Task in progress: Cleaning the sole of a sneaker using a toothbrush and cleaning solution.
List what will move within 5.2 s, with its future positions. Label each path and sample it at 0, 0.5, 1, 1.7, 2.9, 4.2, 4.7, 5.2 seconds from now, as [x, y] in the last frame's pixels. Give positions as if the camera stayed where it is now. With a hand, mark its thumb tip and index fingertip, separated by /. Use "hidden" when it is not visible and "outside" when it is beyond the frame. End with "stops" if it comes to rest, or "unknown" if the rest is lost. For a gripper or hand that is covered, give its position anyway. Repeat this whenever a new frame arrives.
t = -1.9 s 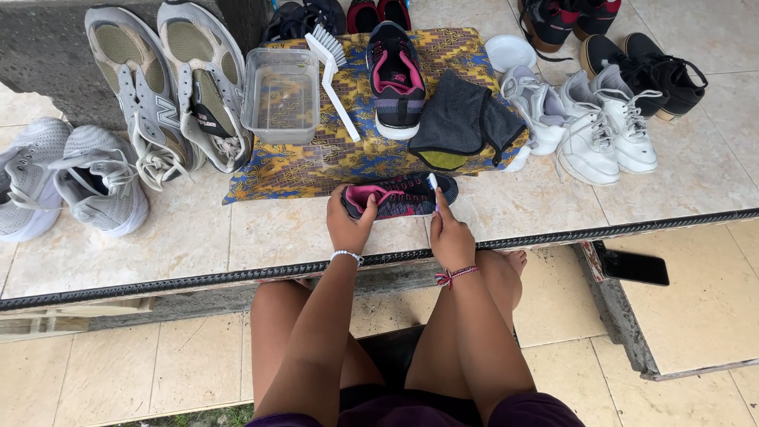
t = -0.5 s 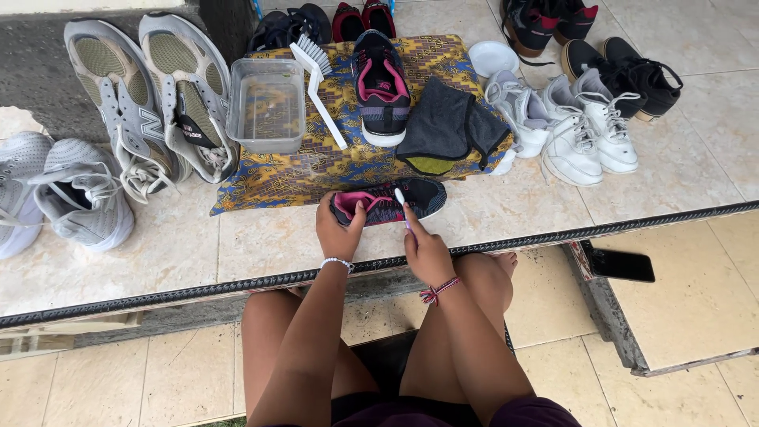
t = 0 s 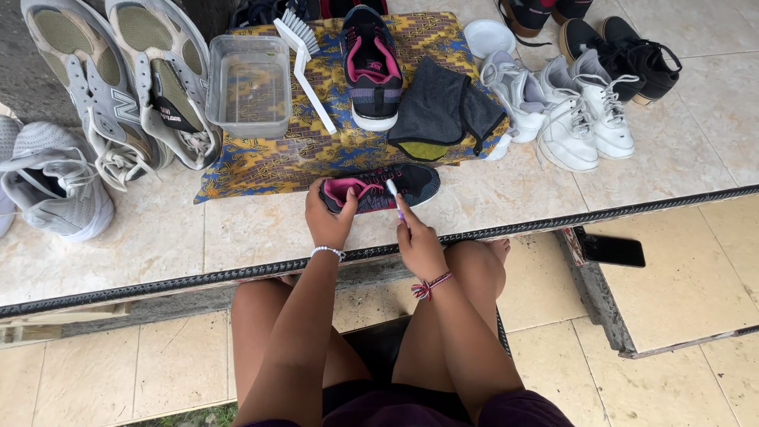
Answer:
white and purple toothbrush: [397, 205] [420, 192] [425, 186] [402, 198] [394, 202] [417, 191] [417, 188] [407, 198]
right hand: [402, 225]/[396, 194] [422, 210]/[419, 180] [427, 205]/[427, 176] [405, 218]/[400, 187] [395, 225]/[393, 192] [420, 209]/[419, 181] [420, 208]/[419, 178] [409, 219]/[403, 189]

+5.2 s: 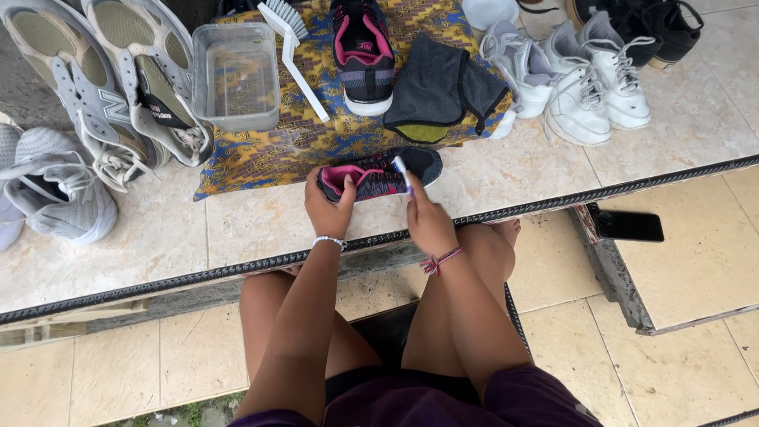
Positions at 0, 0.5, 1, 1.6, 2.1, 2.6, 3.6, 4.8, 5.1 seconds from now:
white and purple toothbrush: [407, 181] [427, 165] [399, 183] [413, 174] [406, 177] [380, 198] [438, 165] [426, 171] [408, 185]
left hand: [350, 178]/[327, 168] [349, 178]/[326, 166] [351, 177]/[327, 166] [349, 179]/[327, 168] [359, 181]/[329, 172] [368, 188]/[327, 174] stops
right hand: [410, 203]/[403, 172] [431, 184]/[428, 154] [405, 206]/[398, 174] [417, 196]/[413, 165] [410, 197]/[404, 167] [389, 219]/[377, 190] [437, 186]/[437, 155] [426, 194]/[426, 160] [412, 206]/[410, 174]

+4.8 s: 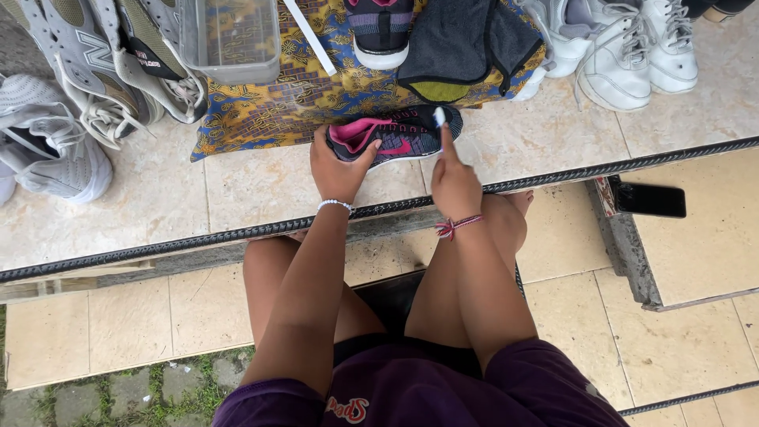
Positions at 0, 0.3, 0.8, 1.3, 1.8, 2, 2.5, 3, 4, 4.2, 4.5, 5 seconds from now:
white and purple toothbrush: [445, 136] [424, 151] [442, 141] [425, 146] [450, 133] [423, 133] [402, 146] [402, 145] [413, 136] [421, 133] [419, 132] [426, 132]
left hand: [381, 146]/[335, 129] [382, 147]/[334, 129] [382, 148]/[335, 128] [383, 148]/[334, 129] [382, 146]/[335, 128] [383, 147]/[337, 131] [385, 147]/[339, 130] [384, 147]/[336, 129] [385, 147]/[337, 128] [359, 134]/[336, 124] [369, 137]/[339, 127] [372, 140]/[340, 128]
right hand: [443, 163]/[445, 124] [426, 175]/[426, 139] [440, 164]/[444, 127] [426, 167]/[424, 132] [447, 162]/[450, 127] [423, 159]/[421, 121] [405, 173]/[397, 133] [405, 171]/[399, 130] [415, 159]/[408, 122] [421, 157]/[418, 118] [422, 156]/[415, 118] [428, 153]/[425, 119]

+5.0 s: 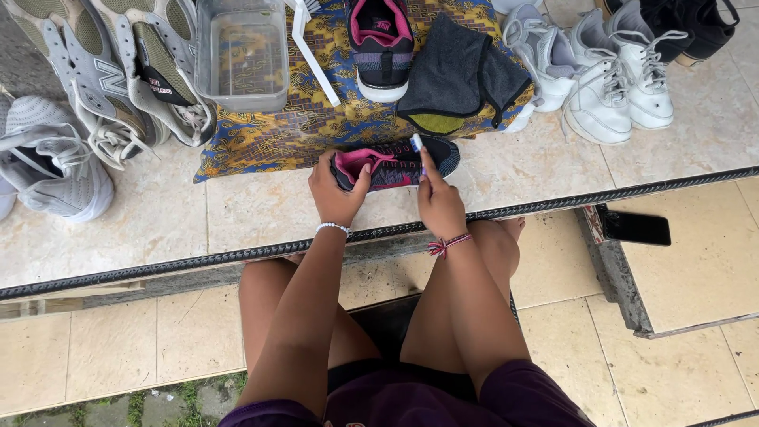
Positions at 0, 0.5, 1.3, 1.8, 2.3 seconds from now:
white and purple toothbrush: [422, 161] [425, 162] [396, 175] [401, 172] [429, 163]
right hand: [424, 181]/[421, 149] [428, 182]/[424, 149] [400, 200]/[393, 166] [406, 195]/[398, 161] [429, 183]/[430, 150]

